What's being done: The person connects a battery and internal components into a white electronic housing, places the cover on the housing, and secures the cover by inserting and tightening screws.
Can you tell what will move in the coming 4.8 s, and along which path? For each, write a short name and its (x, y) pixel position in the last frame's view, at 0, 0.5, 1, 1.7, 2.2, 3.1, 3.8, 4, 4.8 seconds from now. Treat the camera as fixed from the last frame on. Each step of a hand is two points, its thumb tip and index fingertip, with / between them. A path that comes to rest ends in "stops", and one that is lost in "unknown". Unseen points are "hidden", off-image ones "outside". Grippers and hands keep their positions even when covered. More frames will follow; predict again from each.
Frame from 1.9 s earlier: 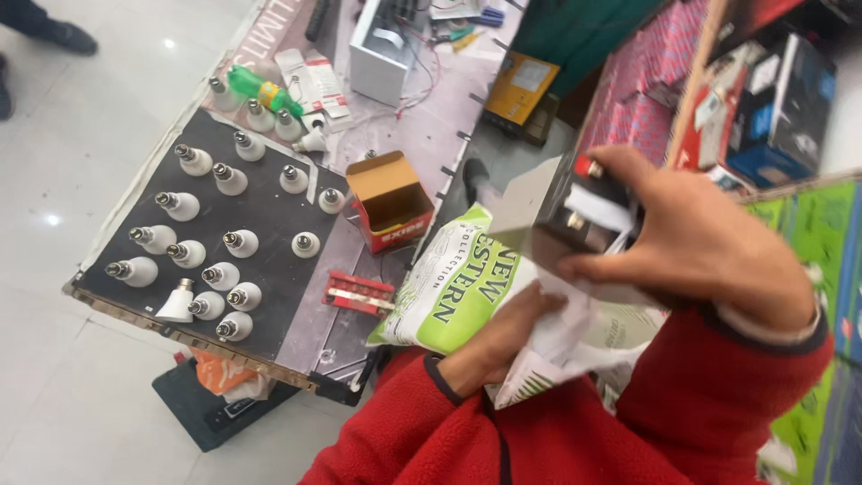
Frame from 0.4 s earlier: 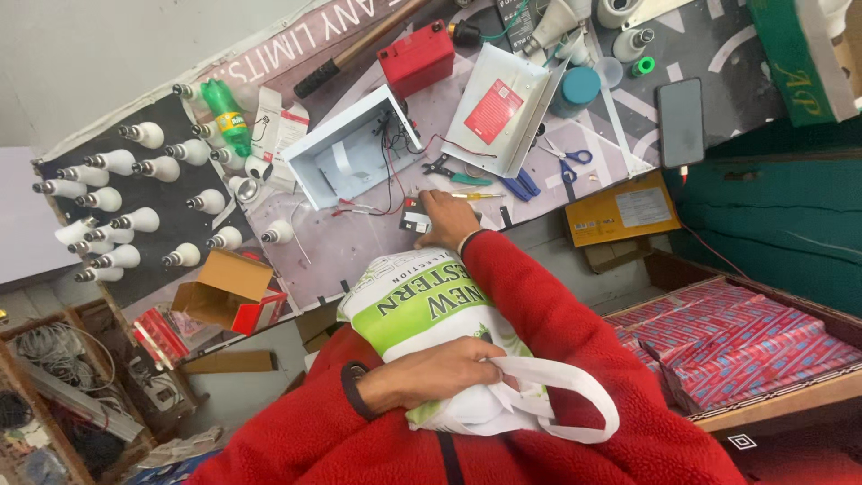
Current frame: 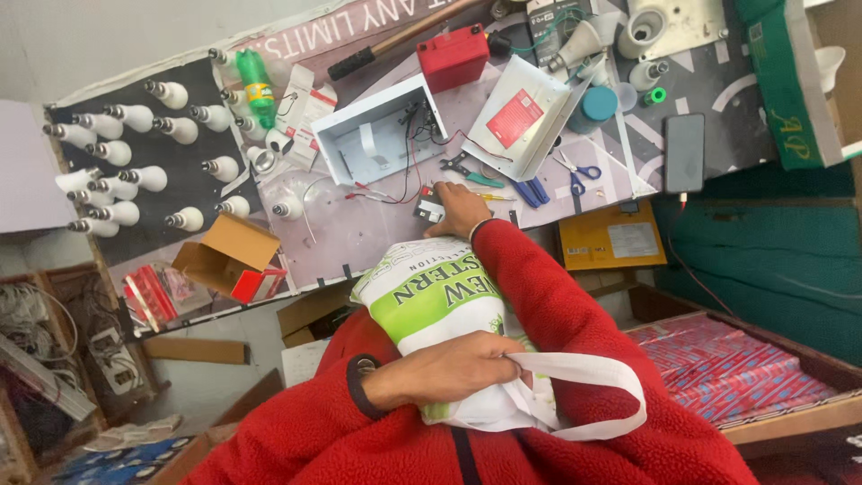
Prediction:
black rectangular battery: (442, 207) (449, 212) (458, 217) (463, 217) (450, 212) (457, 214) (459, 215) (454, 214) (450, 218)
white and green shopping bag: (444, 330) (554, 311) (792, 43) (654, 57) stops
strip of white tape: (431, 209) (441, 211) (452, 212) (452, 212) (452, 212) (449, 206) (448, 227) (448, 230) (440, 237)
left hand: (509, 370)/(526, 389) (488, 217)/(503, 219) (420, 207)/(433, 193) (449, 202)/(449, 203) (463, 245)/(472, 238) (453, 230)/(446, 224) (464, 230)/(457, 225) (458, 231)/(454, 225) (445, 229)/(444, 222)
right hand: (424, 241)/(434, 192) (727, 313)/(680, 240) outside (471, 226)/(474, 208) (470, 231)/(469, 222) (513, 196)/(519, 180) (456, 214)/(448, 214) (447, 223)/(447, 217) (457, 216)/(451, 203)

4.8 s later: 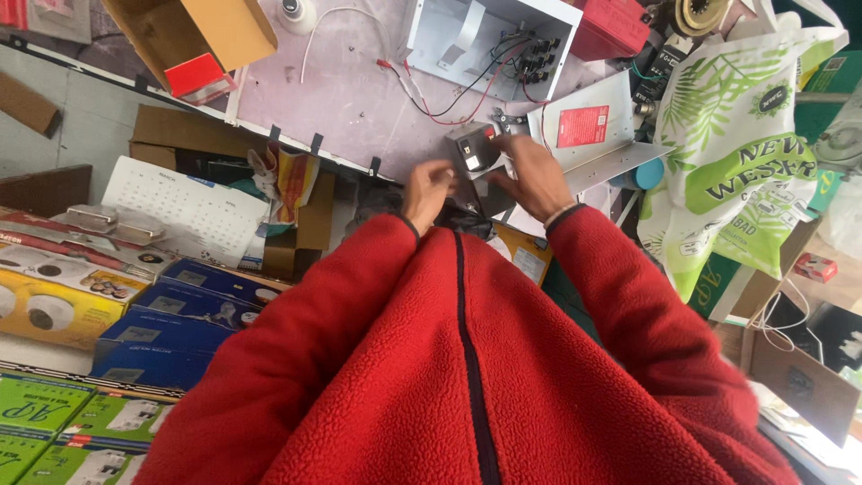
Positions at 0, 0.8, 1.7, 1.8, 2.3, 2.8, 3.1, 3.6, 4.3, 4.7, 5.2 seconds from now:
strip of white tape: (451, 176) (486, 165) (485, 166) (484, 166) (479, 165) (502, 160) (499, 165) (483, 185) (396, 129) (384, 121) (361, 99)
left hand: (455, 170)/(455, 162) (468, 176)/(467, 169) (463, 180)/(464, 173) (464, 180)/(464, 173) (462, 180)/(462, 172) (488, 171)/(487, 166) (488, 170)/(488, 165) (467, 180)/(477, 178) (385, 135)/(388, 134) (374, 118)/(368, 115) (352, 100)/(352, 91)
right hand: (490, 172)/(495, 155) (492, 174)/(491, 151) (494, 159)/(491, 153) (491, 160)/(489, 154) (485, 163)/(489, 156) (512, 163)/(506, 138) (509, 164)/(506, 162) (490, 200)/(537, 155) (472, 204)/(507, 152) stops

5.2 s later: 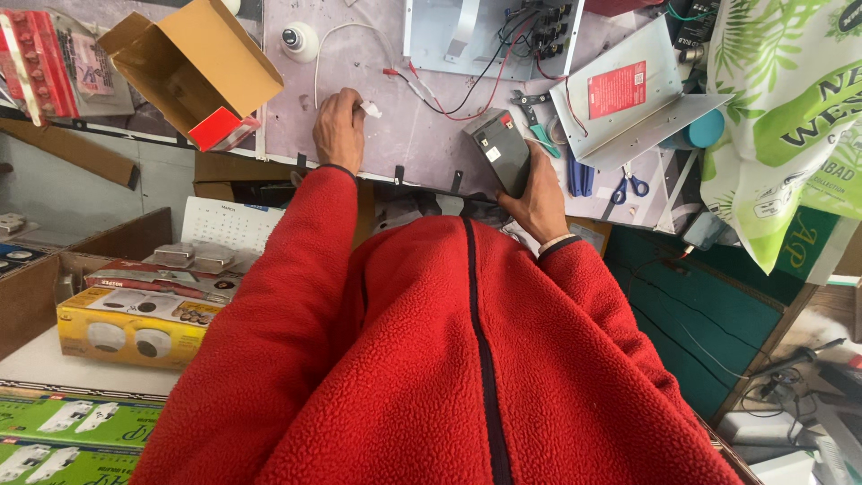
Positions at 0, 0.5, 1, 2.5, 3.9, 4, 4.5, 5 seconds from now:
black rectangular battery: (502, 152) (500, 145) (500, 143) (429, 168) (420, 162) (418, 162) (415, 156) (431, 166)
strip of white tape: (370, 109) (361, 104) (354, 70) (367, 84) stops
red wire with connector: (471, 116) (471, 116) (471, 116) (513, 118) (531, 102) (532, 101) (529, 112) (495, 141)
black wire with connector: (467, 97) (467, 97) (467, 97) (467, 97) (467, 97) (467, 97) (467, 97) (451, 110)
left hand: (362, 112)/(359, 104) (352, 107)/(350, 103) (361, 84)/(348, 106) (350, 170)/(352, 146) (432, 189)/(415, 125) (431, 189)/(415, 125) (429, 178)/(414, 119) (422, 187)/(407, 130)
right hand: (498, 195)/(528, 139) (482, 185)/(528, 130) (486, 183)/(527, 133) (443, 140)/(444, 122) (418, 142)/(424, 135) (416, 143)/(423, 136) (411, 135)/(418, 133) (437, 102)/(445, 94)

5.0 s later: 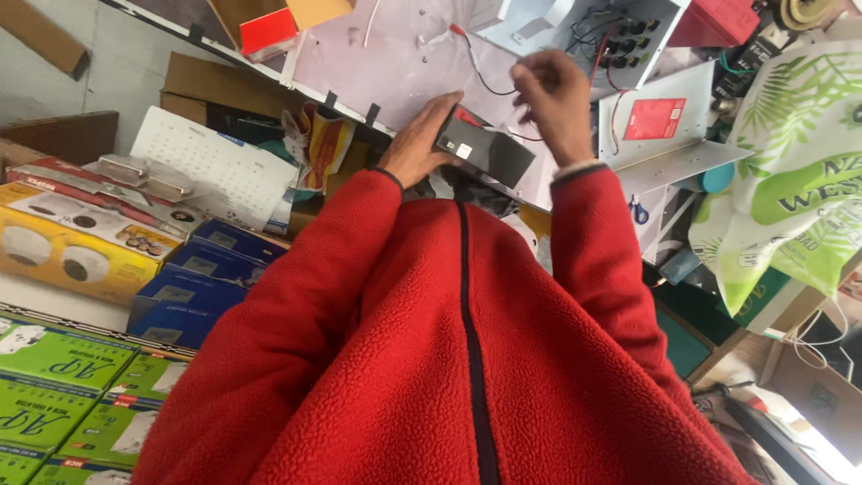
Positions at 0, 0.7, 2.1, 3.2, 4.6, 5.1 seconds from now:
black rectangular battery: (483, 145) (489, 144) (507, 123) (500, 114) (507, 122) (519, 120)
white open metal housing: (582, 36) (582, 36) (582, 36) (582, 36) (588, 8) (584, 11)
black wire with connector: (501, 93) (514, 101) (541, 146) (559, 121) (567, 77) (567, 77)
left hand: (459, 165)/(463, 101) (457, 158)/(465, 97) (487, 162)/(485, 156) (459, 123)/(465, 91) (531, 41)/(560, 27) (538, 3)/outside
right hand: (517, 81)/(524, 76) (505, 112)/(511, 102) (522, 160)/(522, 157) (476, 127)/(485, 125) (484, 160)/(525, 104) (507, 140)/(533, 96)

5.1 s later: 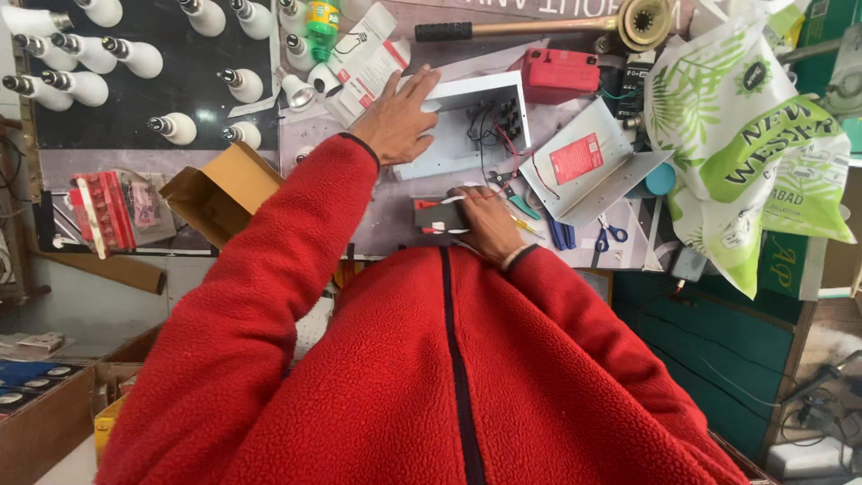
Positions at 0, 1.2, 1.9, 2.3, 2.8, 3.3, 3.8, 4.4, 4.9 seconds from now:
black rectangular battery: (447, 216) (457, 197) (463, 205) (457, 205) (452, 184) (441, 156) stops
red wire with connector: (505, 141) (502, 203) (510, 190) (503, 197) (506, 179) (483, 158) (481, 161) (484, 158) (478, 155)
left hand: (421, 138)/(423, 129) (438, 157)/(478, 137) (382, 224)/(391, 216) (366, 225)/(376, 216) (370, 184)/(375, 169) (417, 127)/(417, 120) (414, 125)/(418, 124) (420, 125)/(416, 127) (445, 108)/(425, 113)
right hand: (448, 232)/(451, 193) (470, 197)/(454, 185) (472, 213)/(458, 192) (470, 212)/(451, 190) (468, 197)/(454, 163) (455, 166)/(437, 135) (455, 158)/(435, 132) (452, 164)/(438, 127) (452, 173)/(439, 128)

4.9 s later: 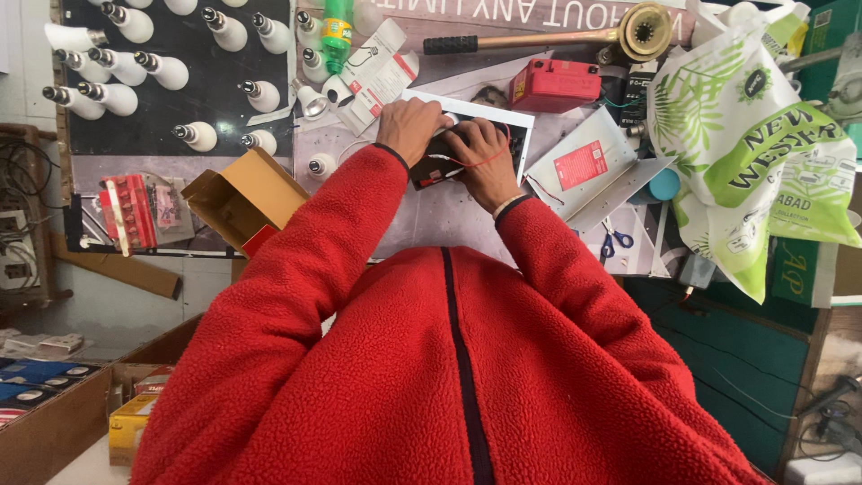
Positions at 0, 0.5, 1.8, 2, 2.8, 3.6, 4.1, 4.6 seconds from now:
black rectangular battery: (447, 155) (447, 149) (450, 145) (452, 146) (455, 138) (463, 140) (460, 140) (452, 139)
left hand: (451, 115)/(432, 120) (458, 105)/(428, 111) (438, 113)/(436, 115) (447, 113)/(439, 117) (444, 154)/(445, 100) (439, 161)/(442, 116) (438, 156)/(447, 116) (405, 158)/(391, 124)
right hand: (459, 179)/(446, 135) (454, 170)/(447, 124) (454, 165)/(454, 119) (458, 170)/(459, 115) (487, 168)/(471, 126) (496, 155)/(498, 151) (511, 200)/(514, 192) (519, 229)/(521, 224)

